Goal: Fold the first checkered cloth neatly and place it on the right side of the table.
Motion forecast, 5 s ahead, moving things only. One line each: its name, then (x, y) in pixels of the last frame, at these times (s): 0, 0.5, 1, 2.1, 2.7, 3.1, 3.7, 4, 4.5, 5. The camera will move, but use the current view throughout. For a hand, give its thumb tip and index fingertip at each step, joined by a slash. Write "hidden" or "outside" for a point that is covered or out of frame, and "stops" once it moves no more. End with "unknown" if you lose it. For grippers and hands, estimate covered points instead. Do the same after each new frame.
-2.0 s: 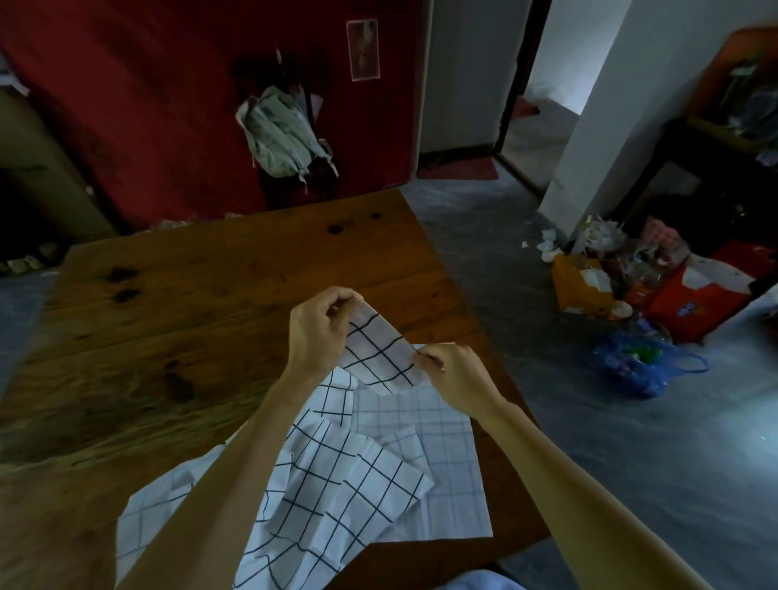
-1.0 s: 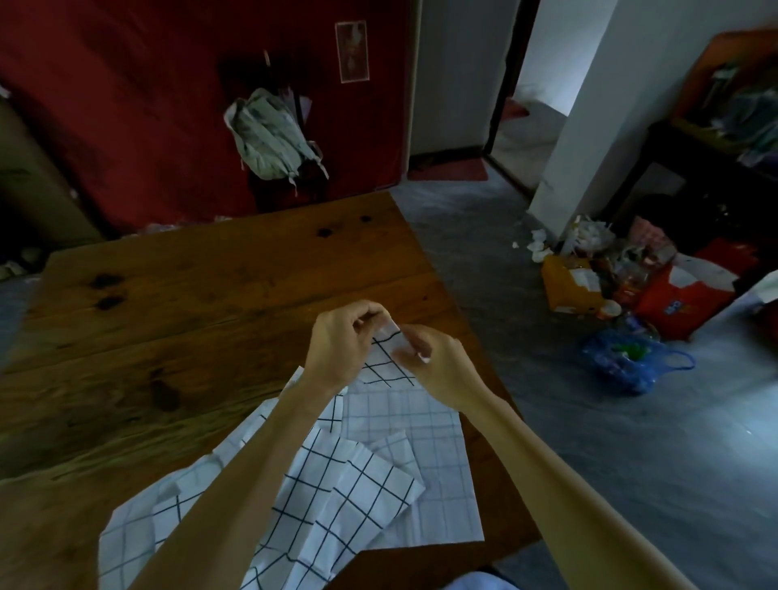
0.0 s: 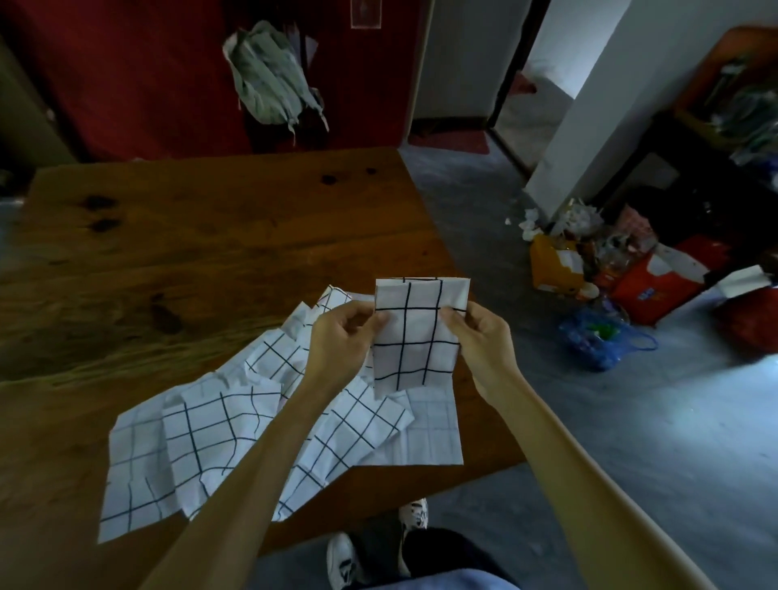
white checkered cloth: (418, 333) (516, 356) (698, 372) (600, 197) (547, 118) (492, 94) (405, 62) (361, 52) (346, 37) (336, 88)
left hand: (386, 311)/(386, 314) (515, 335)/(510, 339) (738, 368)/(719, 356) (605, 172)/(597, 166) (554, 92)/(546, 89) (492, 72)/(484, 69) (403, 43)/(396, 40) (356, 49)/(349, 47) (344, 61)/(339, 63) (341, 117)/(339, 125)
right hand: (441, 309)/(436, 309) (559, 335)/(551, 345) (767, 371)/(757, 367) (625, 181)/(626, 170) (571, 95)/(568, 88) (511, 71)/(507, 66) (412, 45)/(407, 39) (358, 43)/(353, 34) (330, 56)/(318, 60) (321, 102)/(314, 107)

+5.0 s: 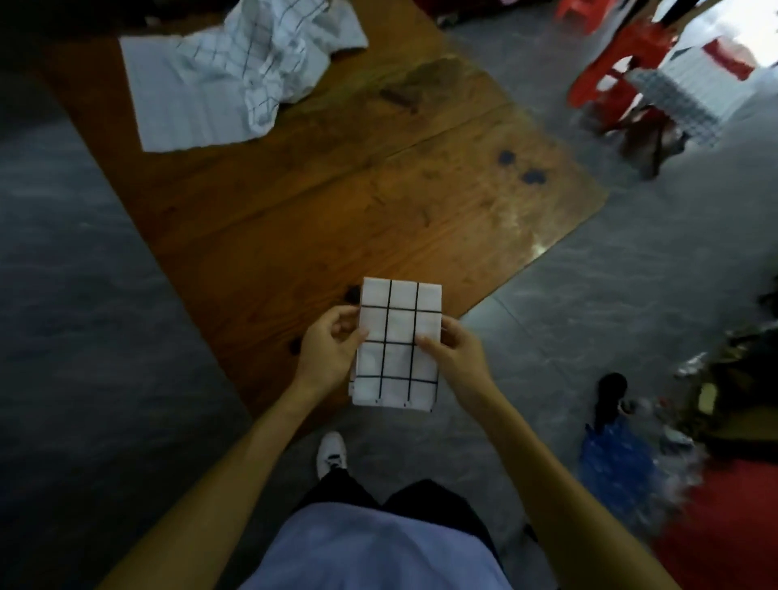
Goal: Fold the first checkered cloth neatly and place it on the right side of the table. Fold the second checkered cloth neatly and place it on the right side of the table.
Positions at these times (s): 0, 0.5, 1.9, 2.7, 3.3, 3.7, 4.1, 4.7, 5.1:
white checkered cloth: (397, 343) (372, 303) (364, 288) stops
left hand: (366, 325)/(360, 307) (343, 292)/(332, 281) outside outside outside outside outside outside outside
right hand: (418, 335)/(420, 317) (388, 291)/(394, 276) outside outside outside outside outside outside outside

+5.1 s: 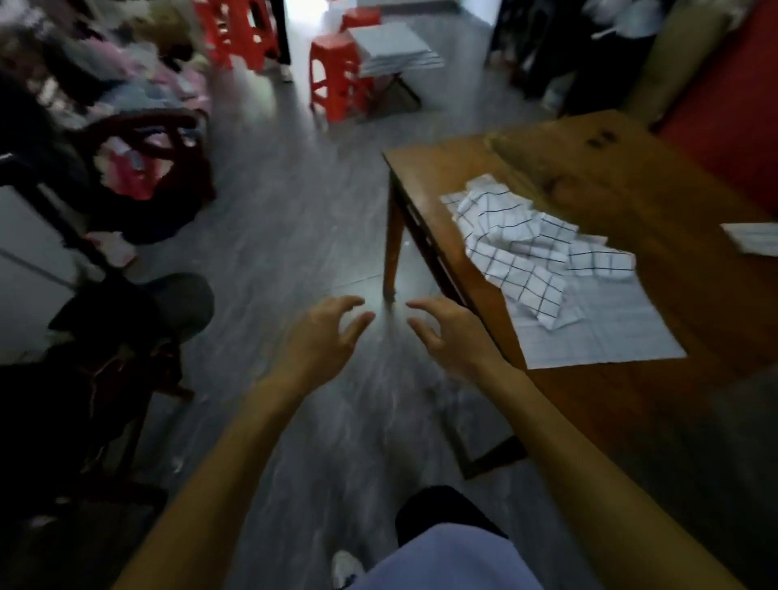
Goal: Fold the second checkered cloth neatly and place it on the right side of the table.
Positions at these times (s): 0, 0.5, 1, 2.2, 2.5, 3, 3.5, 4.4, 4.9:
white checkered cloth: (511, 249) (511, 249) (511, 249) (498, 228) (512, 218) (580, 184) (662, 153) (594, 229) (548, 266)
left hand: (371, 312)/(363, 298) (455, 232)/(454, 229) (497, 187)/(497, 185) (527, 178)/(530, 181) (553, 150)/(553, 151) (615, 79)/(614, 81) (686, 28)/(696, 24) (536, 159)/(535, 167) (495, 198)/(492, 207)
right hand: (409, 318)/(407, 301) (488, 241)/(489, 236) (525, 215)/(527, 215) (524, 188)/(540, 181) (539, 179)/(553, 183) (665, 168)/(665, 172) outside (614, 297)/(629, 289) (569, 328)/(580, 327)

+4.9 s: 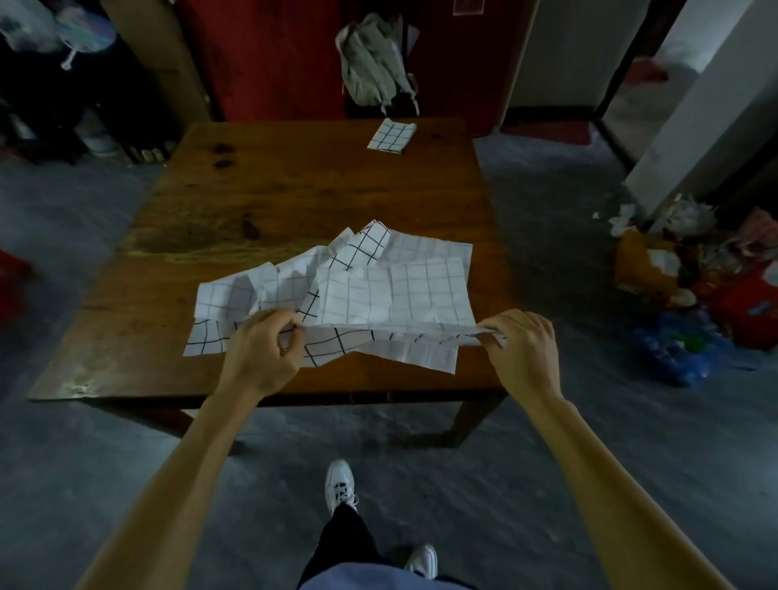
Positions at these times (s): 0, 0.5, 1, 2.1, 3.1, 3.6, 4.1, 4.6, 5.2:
white checkered cloth: (395, 310) (382, 312) (383, 306) (389, 311) (382, 299) (382, 294) (386, 287) (383, 290) (369, 300)
left hand: (302, 326)/(305, 333) (315, 283)/(314, 289) (329, 258)/(317, 273) (320, 345)/(311, 351) (333, 346)/(318, 346) (324, 331)/(323, 328) (339, 330)/(340, 318) (314, 322)/(314, 314) (329, 307)/(325, 302)
right hand: (478, 336)/(482, 326) (459, 307)/(465, 305) (429, 272)/(438, 260) (366, 361)/(364, 351) (380, 337)/(381, 335) (385, 329)/(387, 329) (363, 316)/(338, 292) (331, 304)/(331, 296) (361, 290)/(368, 285)

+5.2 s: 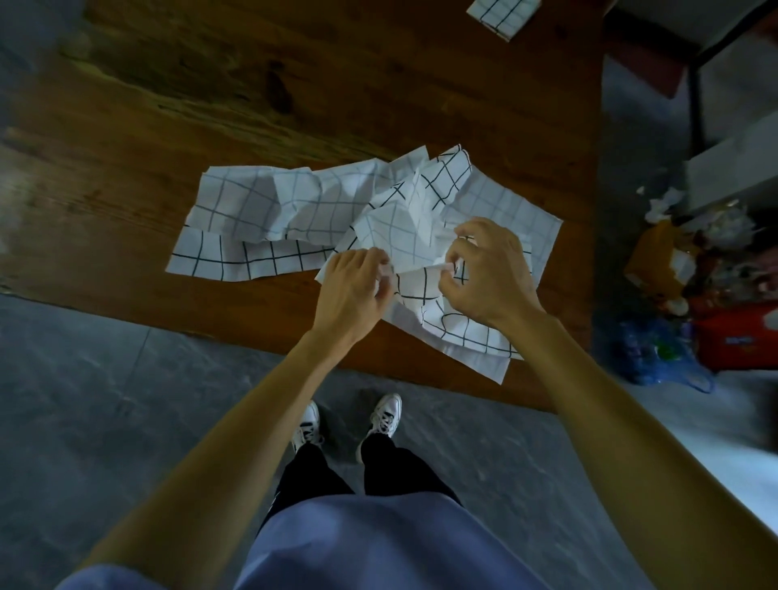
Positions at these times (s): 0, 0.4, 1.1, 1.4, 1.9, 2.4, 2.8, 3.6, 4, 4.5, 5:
white checkered cloth: (440, 277) (438, 271) (467, 268) (503, 260) (511, 267) (465, 295) (437, 296) (423, 304) stops
left hand: (390, 276)/(385, 268) (385, 265)/(389, 254) (441, 273)/(441, 243) (467, 251)/(474, 223) (486, 230)/(494, 219) (422, 281)/(433, 260) (382, 296)/(379, 301) (386, 381)/(381, 334) (399, 386)/(404, 331) (383, 394)/(383, 336) (381, 397)/(381, 341)
right hand: (445, 273)/(453, 266) (453, 258)/(461, 257) (467, 258)/(469, 256) (520, 234)/(524, 237) (530, 233)/(532, 238) (447, 274)/(452, 262) (432, 285)/(460, 240) (402, 363)/(416, 326) (417, 365)/(422, 326) (434, 365)/(440, 326) (430, 358)/(436, 322)

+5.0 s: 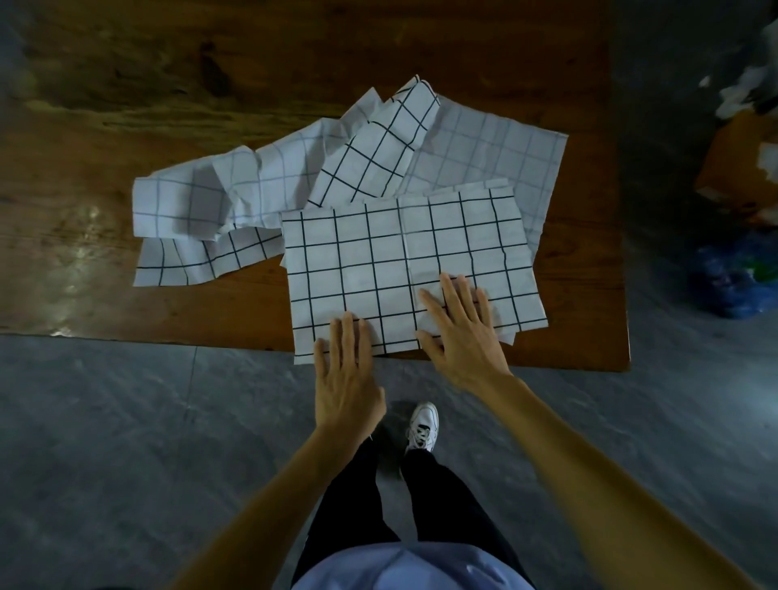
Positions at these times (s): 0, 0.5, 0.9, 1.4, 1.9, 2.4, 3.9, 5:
left hand: (374, 379)/(361, 318) (380, 377)/(362, 313) (417, 281)/(403, 238) (417, 260)/(389, 224) (414, 256)/(382, 220) (411, 248)/(381, 215) (374, 188)/(375, 193) (402, 236)/(385, 202)
right hand: (419, 329)/(424, 287) (460, 317)/(464, 279) (474, 272)/(482, 236) (464, 260)/(473, 226) (458, 251)/(467, 217) (434, 229)/(439, 198) (429, 176)/(431, 186) (464, 258)/(473, 224)

